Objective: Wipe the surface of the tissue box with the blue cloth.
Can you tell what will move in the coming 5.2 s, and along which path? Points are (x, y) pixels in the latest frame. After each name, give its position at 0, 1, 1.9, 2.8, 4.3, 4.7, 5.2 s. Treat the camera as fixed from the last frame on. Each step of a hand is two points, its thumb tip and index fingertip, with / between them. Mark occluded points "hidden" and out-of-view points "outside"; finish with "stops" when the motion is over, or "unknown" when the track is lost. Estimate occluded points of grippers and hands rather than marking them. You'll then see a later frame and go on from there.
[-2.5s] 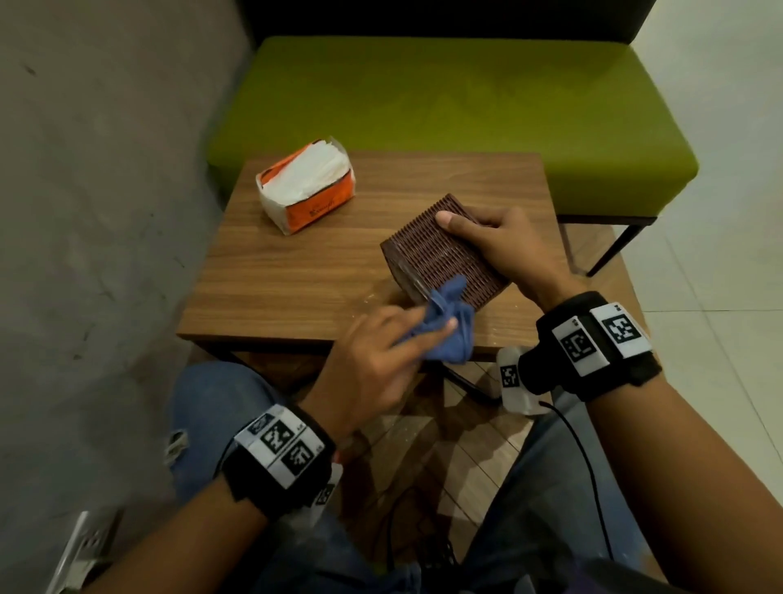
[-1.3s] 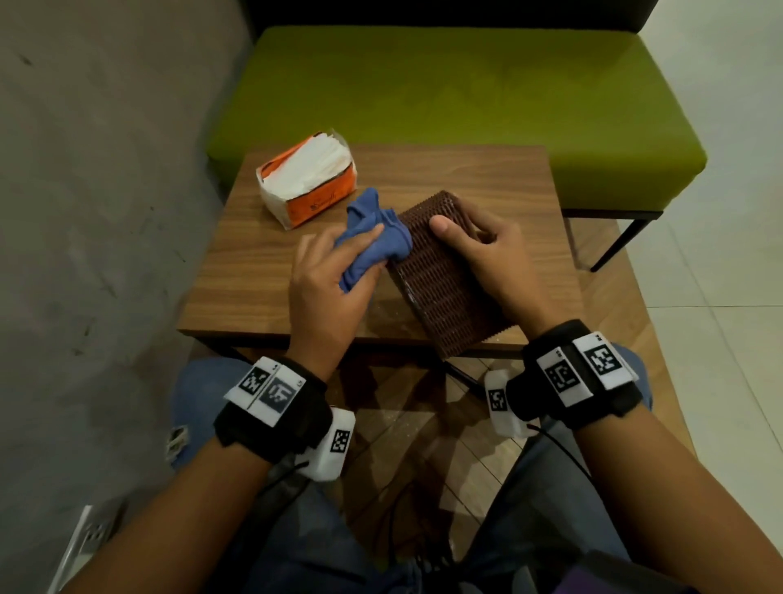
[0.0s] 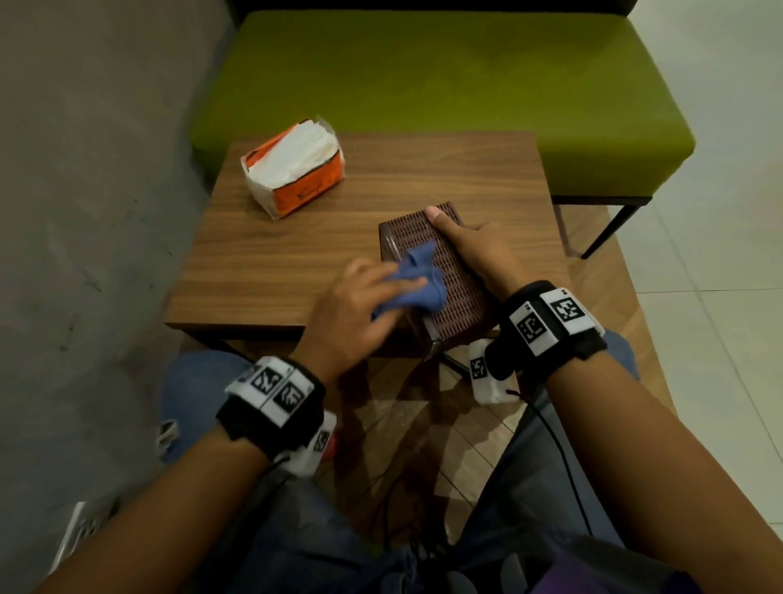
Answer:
brown woven tissue box: (438, 277) (442, 248) (443, 238) (448, 235) (443, 235) (431, 229) (432, 238)
blue cloth: (414, 282) (394, 262) (429, 289) (438, 286) (397, 194) (422, 262) (440, 299)
left hand: (398, 305)/(418, 279) (397, 280)/(404, 253) (407, 312)/(429, 277) (416, 304)/(437, 273) (390, 211)/(399, 187) (403, 279)/(423, 253) (421, 309)/(442, 290)
right hand: (426, 209)/(429, 242) (436, 263)/(474, 214) (435, 176)/(442, 219) (444, 169)/(450, 209) (426, 173)/(426, 205) (415, 177)/(417, 209) (419, 186)/(424, 223)

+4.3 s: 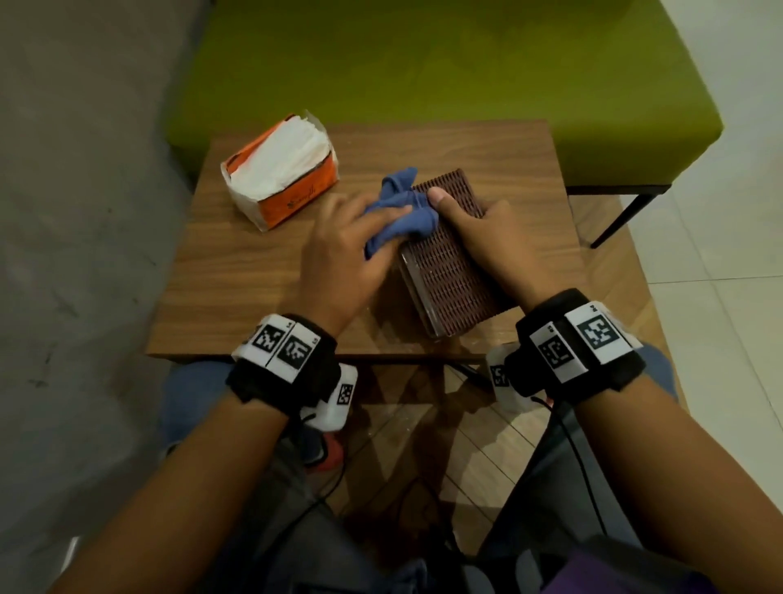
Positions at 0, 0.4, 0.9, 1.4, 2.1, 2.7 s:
brown woven tissue box: (453, 257) (440, 250) (439, 257) (449, 252) (458, 270) (463, 270)
blue cloth: (400, 213) (431, 293) (453, 336) (407, 281) (426, 289) (318, 300)
left hand: (393, 234)/(402, 204) (410, 313)/(432, 283) (431, 347)/(454, 327) (414, 291)/(420, 270) (410, 317)/(427, 278) (321, 233)/(332, 265)
right hand: (433, 188)/(433, 223) (420, 193)/(423, 226) (425, 201)/(430, 238) (451, 298)/(483, 241) (514, 200)/(477, 235) (514, 238)/(508, 214)

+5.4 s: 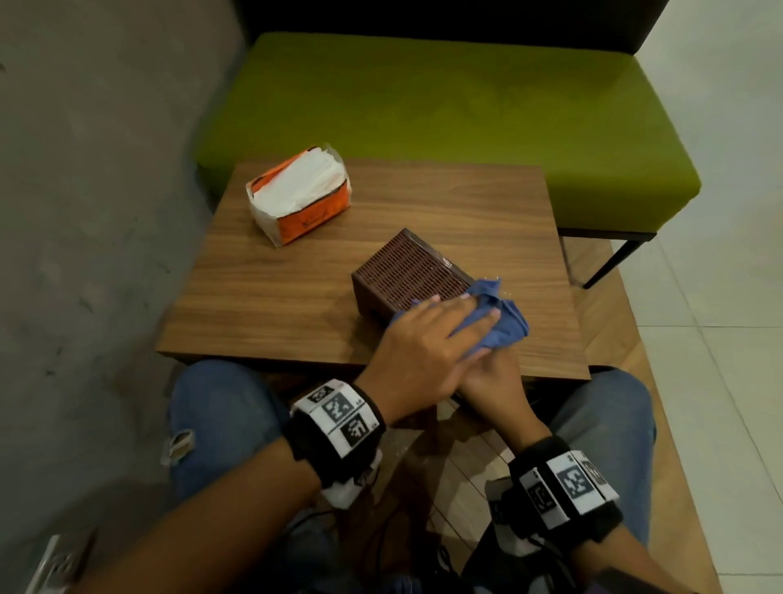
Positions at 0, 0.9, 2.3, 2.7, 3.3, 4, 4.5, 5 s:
brown woven tissue box: (414, 284) (416, 281) (397, 276) (442, 307) (437, 300) (399, 289) (421, 287) (398, 266)
blue cloth: (492, 316) (341, 234) (470, 298) (407, 234) (403, 237) (420, 228) (380, 228) (464, 267)
left hand: (485, 345)/(493, 309) (341, 224)/(349, 209) (458, 325)/(468, 291) (401, 251)/(402, 220) (397, 253)/(400, 224) (410, 245)/(421, 212) (375, 241)/(383, 225) (446, 280)/(464, 246)
right hand: (437, 350)/(455, 314) (391, 299)/(457, 241) (409, 348)/(473, 294) (410, 358)/(477, 306) (412, 349)/(477, 283) (376, 303)/(424, 231) (403, 338)/(461, 257) (406, 336)/(439, 280)

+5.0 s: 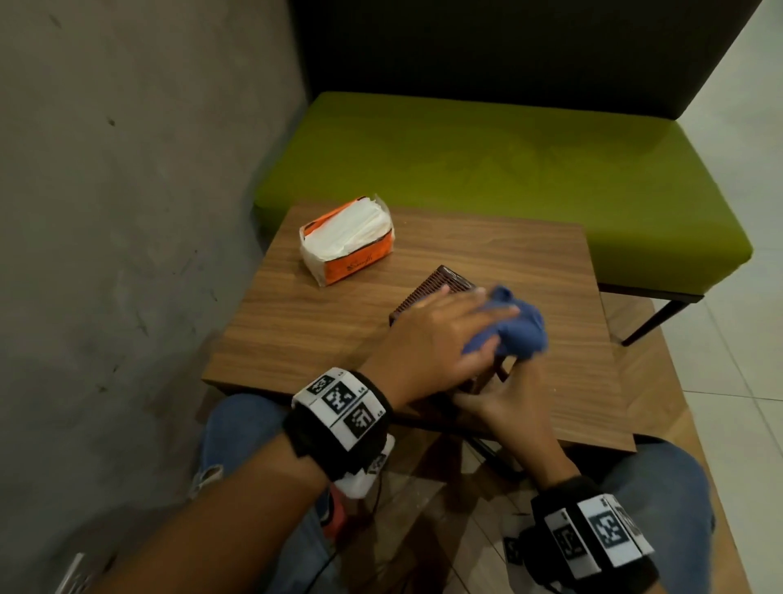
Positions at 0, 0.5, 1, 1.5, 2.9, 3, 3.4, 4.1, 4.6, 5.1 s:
brown woven tissue box: (440, 318) (451, 344) (486, 346) (472, 363) (474, 355) (463, 359) (490, 354) (476, 360) (479, 364) (474, 359)
blue cloth: (509, 327) (419, 310) (454, 297) (447, 307) (345, 310) (362, 299) (434, 342) (415, 337) (429, 377) (400, 349)
left hand: (490, 339)/(509, 306) (441, 286)/(430, 276) (475, 317)/(478, 251) (447, 313)/(431, 307) (297, 297)/(311, 273) (371, 283)/(385, 239) (434, 344)/(431, 320) (414, 321)/(399, 318) (435, 344)/(406, 333) (388, 325)/(380, 307)
right hand: (444, 389)/(480, 335) (416, 355)/(488, 258) (445, 389)/(510, 325) (455, 416)/(509, 349) (484, 414)/(511, 344) (484, 421)/(496, 354) (486, 408)/(477, 352) (500, 348)/(525, 333) (503, 347)/(526, 326) (503, 342)/(522, 320)

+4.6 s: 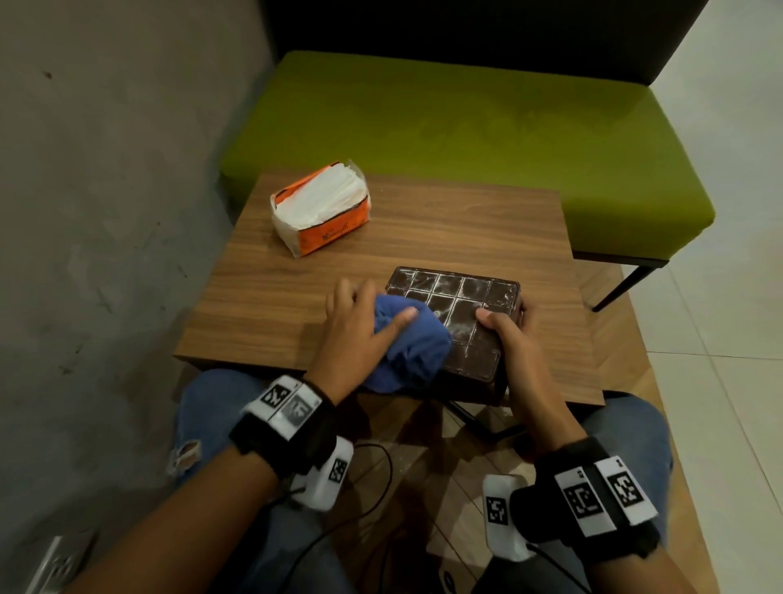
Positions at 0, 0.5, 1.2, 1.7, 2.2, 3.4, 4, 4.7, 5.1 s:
brown woven tissue box: (458, 328) (453, 324) (455, 324) (454, 321) (442, 298) (453, 298) (444, 295) (428, 301) (429, 303)
blue cloth: (409, 343) (379, 317) (401, 314) (411, 331) (380, 322) (419, 332) (407, 273) (387, 285) (382, 277)
left hand: (414, 310)/(384, 300) (367, 293)/(357, 275) (411, 311)/(398, 291) (426, 337)/(415, 314) (382, 308)/(369, 311) (402, 341)/(419, 322) (409, 281)/(403, 268) (383, 297)/(379, 284) (373, 296)/(370, 271)
right hand: (480, 311)/(503, 290) (480, 306)/(499, 284) (483, 298)/(497, 285) (485, 299)/(486, 276) (489, 304)/(503, 293) (472, 293)/(500, 259) (454, 282)/(476, 243) (437, 284)/(458, 235) (437, 286)/(460, 233)

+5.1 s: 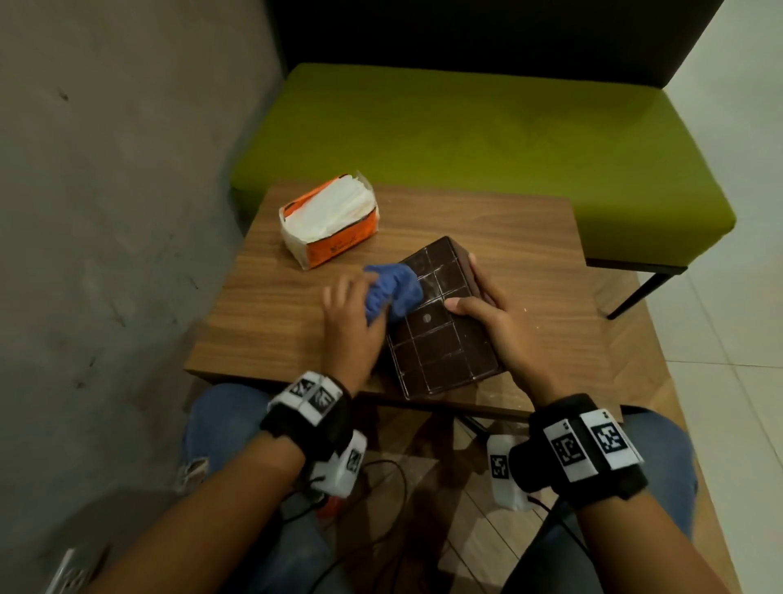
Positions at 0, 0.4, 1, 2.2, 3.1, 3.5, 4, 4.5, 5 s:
brown woven tissue box: (438, 318) (447, 305) (456, 322) (452, 322) (466, 372) (447, 285) (481, 324) (462, 316) (445, 315)
blue cloth: (390, 291) (422, 343) (424, 293) (424, 397) (346, 369) (382, 388) (359, 311) (433, 352) (414, 347)
left hand: (381, 311)/(379, 285) (431, 368)/(428, 340) (425, 313)/(428, 286) (417, 408)/(428, 389) (420, 336)/(427, 300) (397, 301)/(399, 296) (354, 275)/(352, 267) (448, 390)/(465, 351) (411, 373)/(430, 349)
right hand: (446, 302)/(469, 247) (459, 293)/(484, 251) (470, 297)/(490, 257) (468, 298)/(475, 266) (463, 335)/(437, 295) (484, 330)/(490, 315) (494, 325)/(536, 301) (474, 313)/(490, 285) (463, 307)/(477, 273)

